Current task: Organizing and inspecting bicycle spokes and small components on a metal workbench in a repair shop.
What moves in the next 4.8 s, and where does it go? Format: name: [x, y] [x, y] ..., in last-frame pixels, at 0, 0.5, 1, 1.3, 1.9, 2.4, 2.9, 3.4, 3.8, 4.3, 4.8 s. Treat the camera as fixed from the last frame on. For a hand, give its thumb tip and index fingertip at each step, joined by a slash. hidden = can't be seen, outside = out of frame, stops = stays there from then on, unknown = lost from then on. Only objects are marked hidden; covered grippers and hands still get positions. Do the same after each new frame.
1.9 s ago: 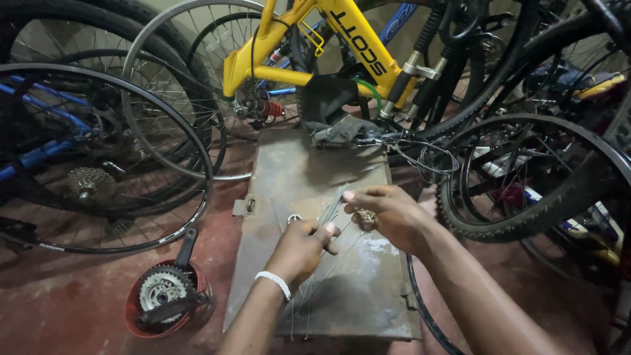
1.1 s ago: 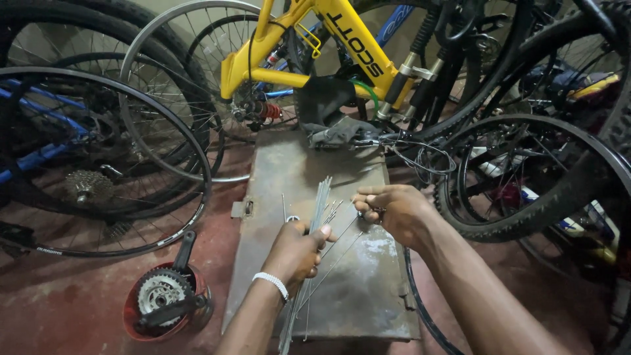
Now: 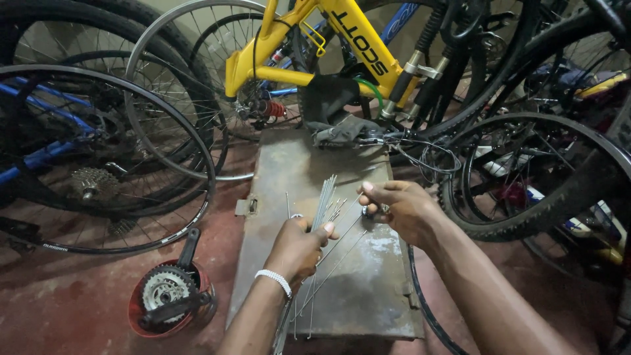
bundle of silver spokes: [312, 237] [310, 236] [311, 237] [310, 237] [310, 237] [314, 239] [308, 237] [308, 242] [307, 242] [304, 239] [300, 230]
left hand: [331, 230]/[331, 244] [329, 231]/[329, 241] [334, 233]/[329, 241] [331, 232]/[331, 241] [331, 231]/[330, 243] [341, 235]/[343, 242] [344, 250]/[331, 244] [345, 254]/[324, 239] [328, 246]/[315, 243] [329, 239]/[330, 240] [332, 236]/[310, 217]

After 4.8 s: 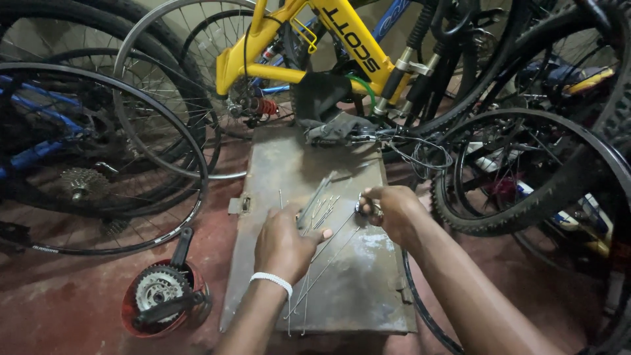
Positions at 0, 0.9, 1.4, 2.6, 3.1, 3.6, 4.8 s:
bundle of silver spokes: [295, 229] [303, 233] [301, 233] [309, 234] [301, 236] [310, 239] [304, 232]
left hand: [327, 234]/[305, 216] [321, 223]/[323, 232] [323, 224]/[322, 232] [332, 224]/[334, 232] [337, 235]/[331, 234] [338, 235]/[340, 240] [333, 227]/[336, 225]
right hand: [367, 190]/[365, 193] [370, 193]/[357, 188] [365, 184]/[357, 186] [361, 171]/[361, 182] [353, 175]/[356, 188] [356, 176]/[357, 186] [358, 175]/[359, 186]

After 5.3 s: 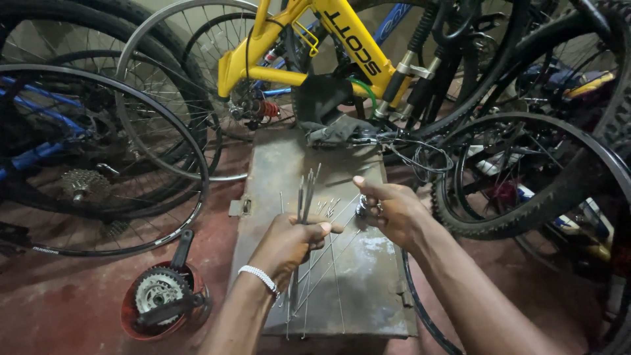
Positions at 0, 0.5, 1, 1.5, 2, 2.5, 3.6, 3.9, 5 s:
handful of small metal spoke nipples: [379, 207] [377, 212] [369, 220] [364, 210] [373, 206] [374, 205] [373, 203] [375, 205] [378, 203]
left hand: [329, 227]/[335, 227] [330, 228]/[336, 230] [314, 229]/[310, 236] [326, 227]/[325, 236] [322, 228]/[325, 239] [325, 229]/[322, 239] [321, 228]/[318, 233] [322, 230]/[321, 238] [338, 246]/[319, 239]
right hand: [357, 181]/[362, 190] [357, 181]/[367, 195] [352, 203]/[352, 205] [349, 192]/[348, 191] [366, 195]/[356, 192] [364, 184]/[364, 185] [355, 177]/[355, 185] [355, 181]/[366, 193] [372, 174]/[368, 184]

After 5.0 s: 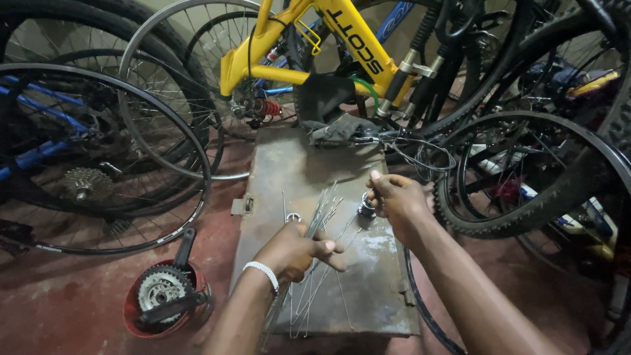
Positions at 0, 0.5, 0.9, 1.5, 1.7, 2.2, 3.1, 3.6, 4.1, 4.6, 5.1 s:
bundle of silver spokes: [305, 242] [303, 240] [299, 235] [302, 236] [294, 227] [301, 230] [288, 216] [298, 233] [291, 218] [296, 225] [291, 228]
handful of small metal spoke nipples: [381, 201] [388, 201] [385, 199] [388, 205] [382, 206] [357, 214] [376, 200] [376, 206] [378, 205] [376, 204] [373, 201]
left hand: [340, 244]/[322, 237] [335, 240]/[334, 243] [326, 239]/[331, 236] [331, 237]/[331, 237] [320, 231]/[307, 222] [321, 222]/[331, 231] [307, 206]/[304, 214] [316, 232]/[316, 239] [316, 199]/[323, 197] [327, 225]/[327, 227] [320, 220]/[323, 223]
right hand: [374, 172]/[370, 182] [375, 165]/[379, 179] [376, 174]/[365, 177] [374, 169]/[374, 183] [374, 178]/[374, 185] [335, 193]/[335, 195] [367, 177]/[365, 183] [372, 186]/[367, 192] [374, 197]/[367, 188] [372, 180]/[362, 188] [360, 187]/[349, 181]

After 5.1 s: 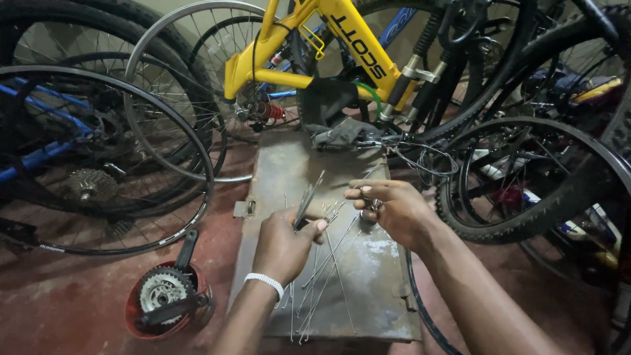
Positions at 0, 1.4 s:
left hand: [323, 223]/[326, 226] [318, 235]/[319, 243]
right hand: [363, 191]/[353, 185] [372, 184]/[365, 180]

